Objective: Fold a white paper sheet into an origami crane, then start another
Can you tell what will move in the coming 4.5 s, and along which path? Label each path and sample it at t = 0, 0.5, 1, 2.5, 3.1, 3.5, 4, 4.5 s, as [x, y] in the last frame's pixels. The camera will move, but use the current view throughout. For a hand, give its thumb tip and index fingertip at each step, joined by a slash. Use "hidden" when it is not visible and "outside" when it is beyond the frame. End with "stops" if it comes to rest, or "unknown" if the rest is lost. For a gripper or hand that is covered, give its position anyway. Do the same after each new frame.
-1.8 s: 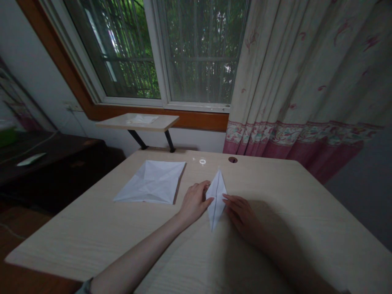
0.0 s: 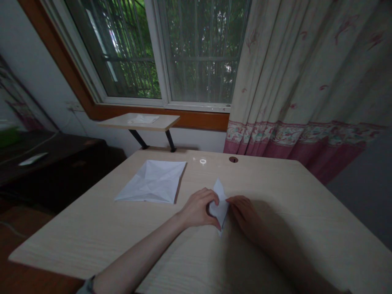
left hand: [222, 228]/[218, 207] [216, 201]/[220, 201] [219, 211]/[219, 206] [213, 201]/[216, 201] stops
right hand: [235, 207]/[227, 204] [235, 210]/[224, 207] [234, 209]/[225, 206] [233, 221]/[219, 219] [227, 242]/[216, 241] [235, 218]/[219, 211] [232, 212]/[221, 206] [232, 213]/[221, 206]

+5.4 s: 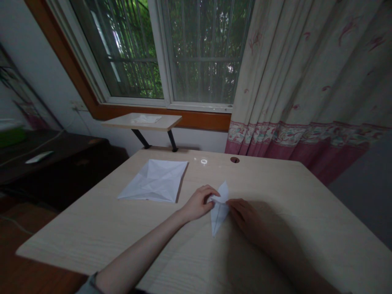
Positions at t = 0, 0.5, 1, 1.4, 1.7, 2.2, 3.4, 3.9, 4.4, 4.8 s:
left hand: [212, 204]/[221, 198] [213, 199]/[214, 196] [220, 205]/[219, 199] [221, 220]/[218, 200] [219, 215]/[219, 200] [216, 201]/[219, 201] [221, 209]/[221, 211] [221, 207]/[219, 207] [221, 208]/[220, 204] [220, 210]/[221, 204]
right hand: [235, 210]/[225, 207] [234, 207]/[228, 194] [234, 207]/[224, 197] [236, 209]/[223, 199] [235, 210]/[223, 200] [236, 210]/[223, 201] [234, 210]/[228, 210] [234, 208]/[229, 207] stops

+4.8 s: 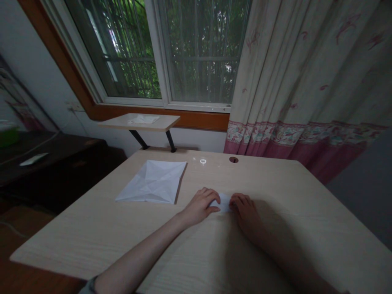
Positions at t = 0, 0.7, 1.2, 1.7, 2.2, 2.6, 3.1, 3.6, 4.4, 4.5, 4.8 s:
left hand: [219, 211]/[220, 204] [219, 208]/[221, 205] [220, 207]/[224, 204] [215, 201]/[220, 202] [217, 202]/[219, 199] [218, 211]/[219, 198] [215, 207]/[221, 204] [213, 202]/[221, 204] [216, 208]/[222, 209] [214, 207]/[222, 210] [213, 209]/[223, 213]
right hand: [238, 206]/[230, 206] [242, 208]/[231, 203] [238, 210]/[224, 200] [236, 211]/[225, 204] [236, 213]/[225, 210] [235, 213]/[224, 211] [240, 210]/[228, 201] [235, 210]/[225, 206] [235, 211]/[227, 208] [234, 211]/[228, 211] [233, 212]/[228, 214]

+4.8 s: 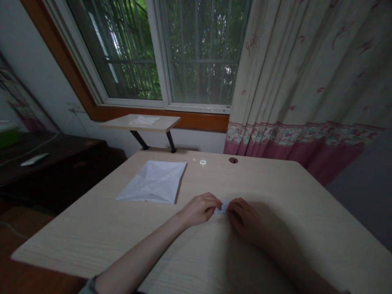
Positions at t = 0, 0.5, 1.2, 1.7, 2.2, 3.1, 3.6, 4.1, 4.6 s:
left hand: [213, 209]/[223, 213] [222, 211]/[223, 214] [223, 211]/[226, 206] [221, 214]/[225, 206] [219, 212]/[225, 209] [220, 215]/[225, 213] [220, 209]/[225, 212] [220, 205]/[224, 206] [218, 205]/[217, 202]
right hand: [233, 212]/[227, 214] [233, 211]/[228, 210] [234, 207]/[230, 211] [241, 211]/[231, 210] [240, 209]/[230, 208] [234, 211]/[226, 208] [233, 212]/[226, 210] [234, 209]/[226, 207] [235, 208]/[225, 205]

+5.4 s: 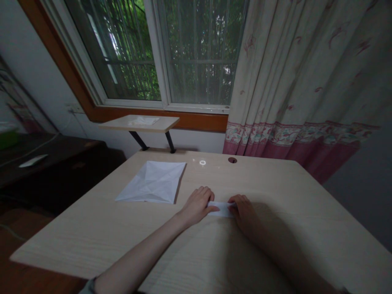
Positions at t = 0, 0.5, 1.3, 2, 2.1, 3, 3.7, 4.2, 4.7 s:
white folded origami paper: [222, 209] [220, 204] [220, 208] [219, 209] [219, 209] [220, 207] [220, 201] [220, 202] [220, 208]
left hand: [220, 209]/[212, 202] [220, 206]/[214, 203] [219, 213]/[217, 207] [220, 216]/[222, 207] [220, 217]/[221, 207] [222, 217]/[220, 200] [215, 203]/[220, 198] stops
right hand: [236, 206]/[229, 205] [235, 207]/[226, 205] [230, 210]/[226, 211] [229, 209]/[225, 211] [230, 209]/[225, 211] [235, 209]/[223, 203] [230, 209]/[222, 202] [229, 211]/[220, 204] [229, 213]/[221, 210]

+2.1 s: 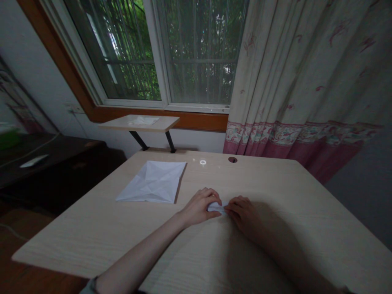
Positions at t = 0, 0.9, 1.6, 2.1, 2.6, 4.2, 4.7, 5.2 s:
white folded origami paper: [220, 208] [220, 206] [220, 201] [220, 202] [221, 207] [222, 218] stops
left hand: [220, 216]/[222, 207] [222, 217]/[220, 200] [216, 202]/[221, 197] [215, 201]/[219, 197] [214, 200]/[220, 195] [220, 210]/[220, 205] [217, 205]/[221, 185] [219, 210]/[221, 202]
right hand: [230, 209]/[225, 211] [235, 208]/[224, 202] [230, 209]/[223, 201] [229, 210]/[221, 204] [230, 213]/[221, 210] [232, 209]/[225, 203] [234, 207]/[225, 200] [232, 210]/[223, 205]

